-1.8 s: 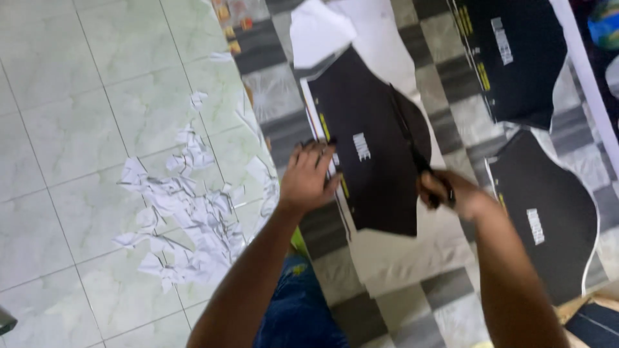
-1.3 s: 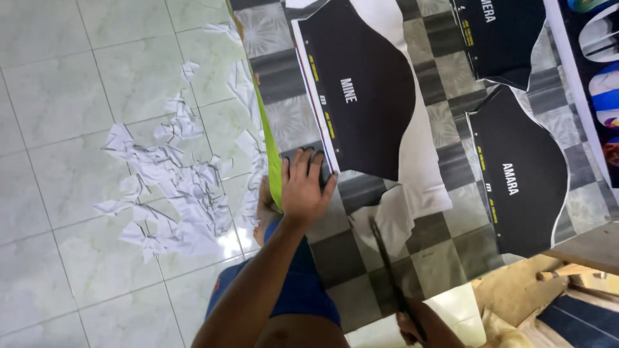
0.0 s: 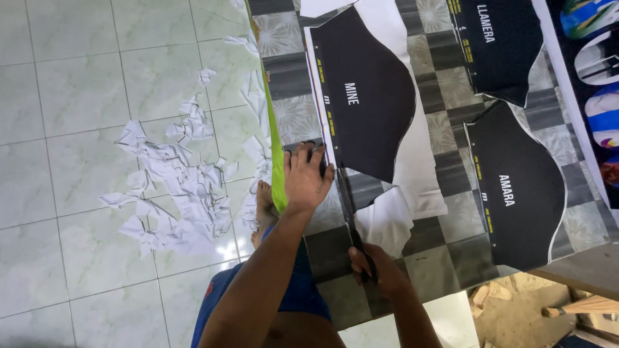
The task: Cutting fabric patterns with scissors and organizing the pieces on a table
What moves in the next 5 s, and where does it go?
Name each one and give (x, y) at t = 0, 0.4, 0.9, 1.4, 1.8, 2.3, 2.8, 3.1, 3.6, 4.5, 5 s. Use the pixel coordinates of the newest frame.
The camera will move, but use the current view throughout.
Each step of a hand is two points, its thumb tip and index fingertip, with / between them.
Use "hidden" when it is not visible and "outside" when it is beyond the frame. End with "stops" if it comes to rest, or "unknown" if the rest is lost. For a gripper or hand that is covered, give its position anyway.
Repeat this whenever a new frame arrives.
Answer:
large black tailor scissors: (353, 232) (351, 231) (350, 225) (349, 216) (346, 205) (345, 190) (341, 178) (339, 169) (338, 160) (336, 141) (334, 133)
right hand: (350, 249)/(365, 266) (343, 248)/(357, 261) (343, 239)/(354, 255) (340, 225)/(350, 243) (338, 216)/(346, 237) (335, 204)/(340, 221) (333, 186)/(340, 200) (330, 175)/(335, 193) (327, 164)/(336, 182) (321, 145)/(333, 161) (322, 133)/(332, 152)

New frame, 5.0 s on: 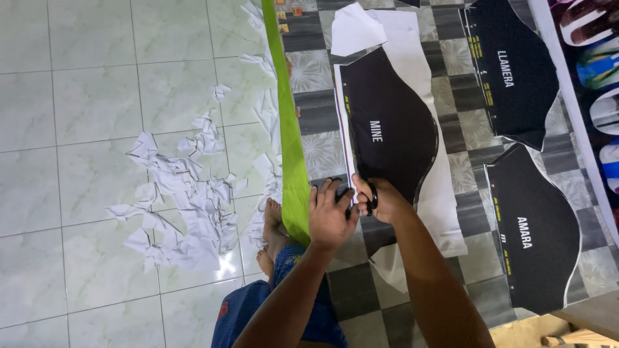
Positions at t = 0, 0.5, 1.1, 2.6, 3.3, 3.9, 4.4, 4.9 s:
large black tailor scissors: (361, 172) (362, 153) (358, 140) (355, 117) (447, 239) (449, 315) hidden hidden
large white fabric offcut: (441, 184) (441, 184) (441, 184) (441, 184) (434, 175) (396, 219) (378, 292) outside
thin white fabric strip: (345, 137) (345, 137) (345, 137) (345, 137) (332, 156) (320, 92) (310, 33) (297, 29)
left hand: (356, 207)/(353, 193) (356, 206)/(353, 192) (356, 206)/(353, 191) (354, 205)/(355, 193) (332, 224)/(325, 224) (246, 56)/(242, 56) (322, 24)/(324, 13) (361, 79)/(377, 73)
right hand: (349, 172)/(357, 190) (352, 155)/(358, 176) (347, 144)/(355, 162) (341, 120)/(353, 132) (425, 255)/(438, 233) (418, 308)/(419, 328) unknown

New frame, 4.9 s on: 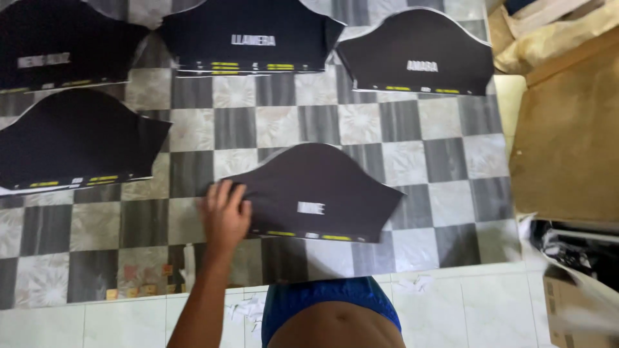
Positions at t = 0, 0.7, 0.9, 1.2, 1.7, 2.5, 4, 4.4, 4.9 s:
large black tailor scissors: hidden (434, 198) (439, 181) stops
black sleeve panel printed MINE: (310, 196) (287, 198) (289, 199) (289, 204) (311, 215) (275, 213) (270, 215) (244, 217) (92, 260)
left hand: (245, 202)/(241, 185) (354, 245)/(351, 229) (348, 239)/(347, 240) (349, 246)/(352, 242) (361, 261)/(370, 246) (241, 246)/(238, 243) (262, 217)/(248, 194) (261, 218)/(247, 189) (119, 254)/(99, 227)
right hand: (586, 300)/(584, 301) (423, 224)/(435, 229) (429, 220)/(447, 207) (386, 217)/(392, 200) (387, 213)/(393, 211) (246, 197)/(245, 188) (337, 184)/(340, 178) (361, 223)/(370, 208) (324, 198)/(341, 185)

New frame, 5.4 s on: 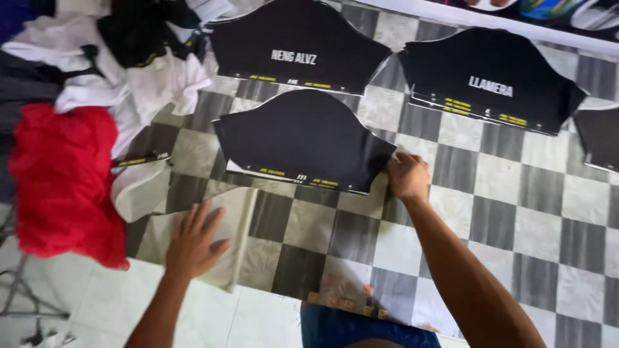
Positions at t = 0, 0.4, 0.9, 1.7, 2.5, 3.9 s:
plain black sleeve panel: (305, 137) (304, 142) (304, 139) (463, 224) (495, 235) (491, 237)
left hand: (229, 241)/(222, 209) (272, 227)/(255, 198) (369, 191)/(368, 191) (497, 289)/(499, 281) (507, 299)/(510, 301) (541, 314)/(537, 311)
right hand: (392, 162)/(396, 154) (394, 157)/(399, 154) (401, 155)/(403, 154) (547, 273)/(550, 271) (557, 285)/(556, 277) (580, 279)/(583, 278)

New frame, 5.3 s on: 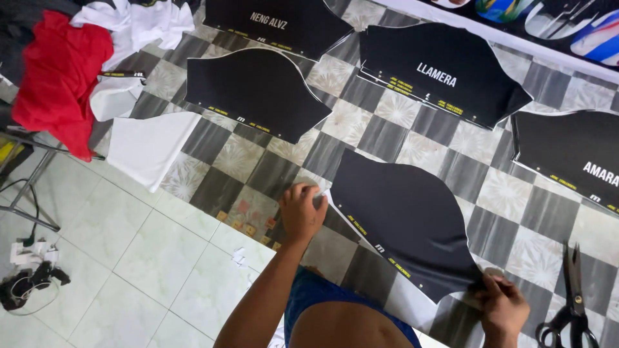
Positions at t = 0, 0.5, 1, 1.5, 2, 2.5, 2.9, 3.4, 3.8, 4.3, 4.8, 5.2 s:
plain black sleeve panel: (404, 215) (418, 214) (433, 210) (435, 204) stops
black sleeve panel printed AMARA: (580, 155) (580, 155) (580, 155) (594, 161) (600, 159) (601, 160) (601, 159) (600, 163) (507, 212) (490, 210) (419, 240) (398, 243)
left hand: (323, 197)/(318, 191) (349, 207)/(346, 180) (334, 200)/(323, 180) (328, 202)/(320, 182) (325, 198)/(314, 182) (325, 200)/(317, 180) (326, 202)/(317, 181) (353, 203)/(350, 186) (456, 223)/(456, 225) (462, 200)/(456, 191) (340, 222)/(344, 210) (317, 228)/(326, 211)
right hand: (485, 273)/(491, 274) (463, 260)/(463, 257) (532, 191)/(531, 194) (536, 174)/(536, 172) (542, 174)/(540, 171) (544, 175)/(539, 172) (545, 174)/(543, 173) (544, 182)/(542, 183) (465, 241)/(465, 241) (519, 223)/(514, 222) (472, 304)/(473, 304) (451, 312)/(452, 311)

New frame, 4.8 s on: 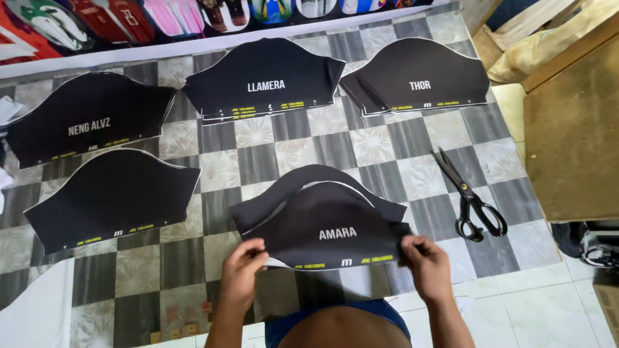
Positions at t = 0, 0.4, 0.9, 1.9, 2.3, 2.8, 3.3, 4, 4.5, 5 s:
black sleeve panel printed AMARA: (334, 224) (324, 236) (323, 173) (319, 207) (320, 208) (321, 208) stops
left hand: (267, 255)/(264, 242) (254, 272)/(253, 251) (235, 185)/(227, 170) (249, 244)/(248, 228) (249, 246)/(248, 229) (249, 244)/(246, 237) (250, 243)/(248, 239) (248, 241)/(247, 239) (250, 249)/(246, 241) (398, 250)/(397, 252)
right hand: (405, 243)/(405, 242) (402, 257)/(402, 255) (415, 186)/(424, 180) (385, 245)/(389, 233) (389, 232)/(393, 224) (395, 219)/(402, 218) (398, 218)/(407, 211) (387, 251)/(393, 254) (406, 218)/(416, 214) (409, 211)/(413, 208)

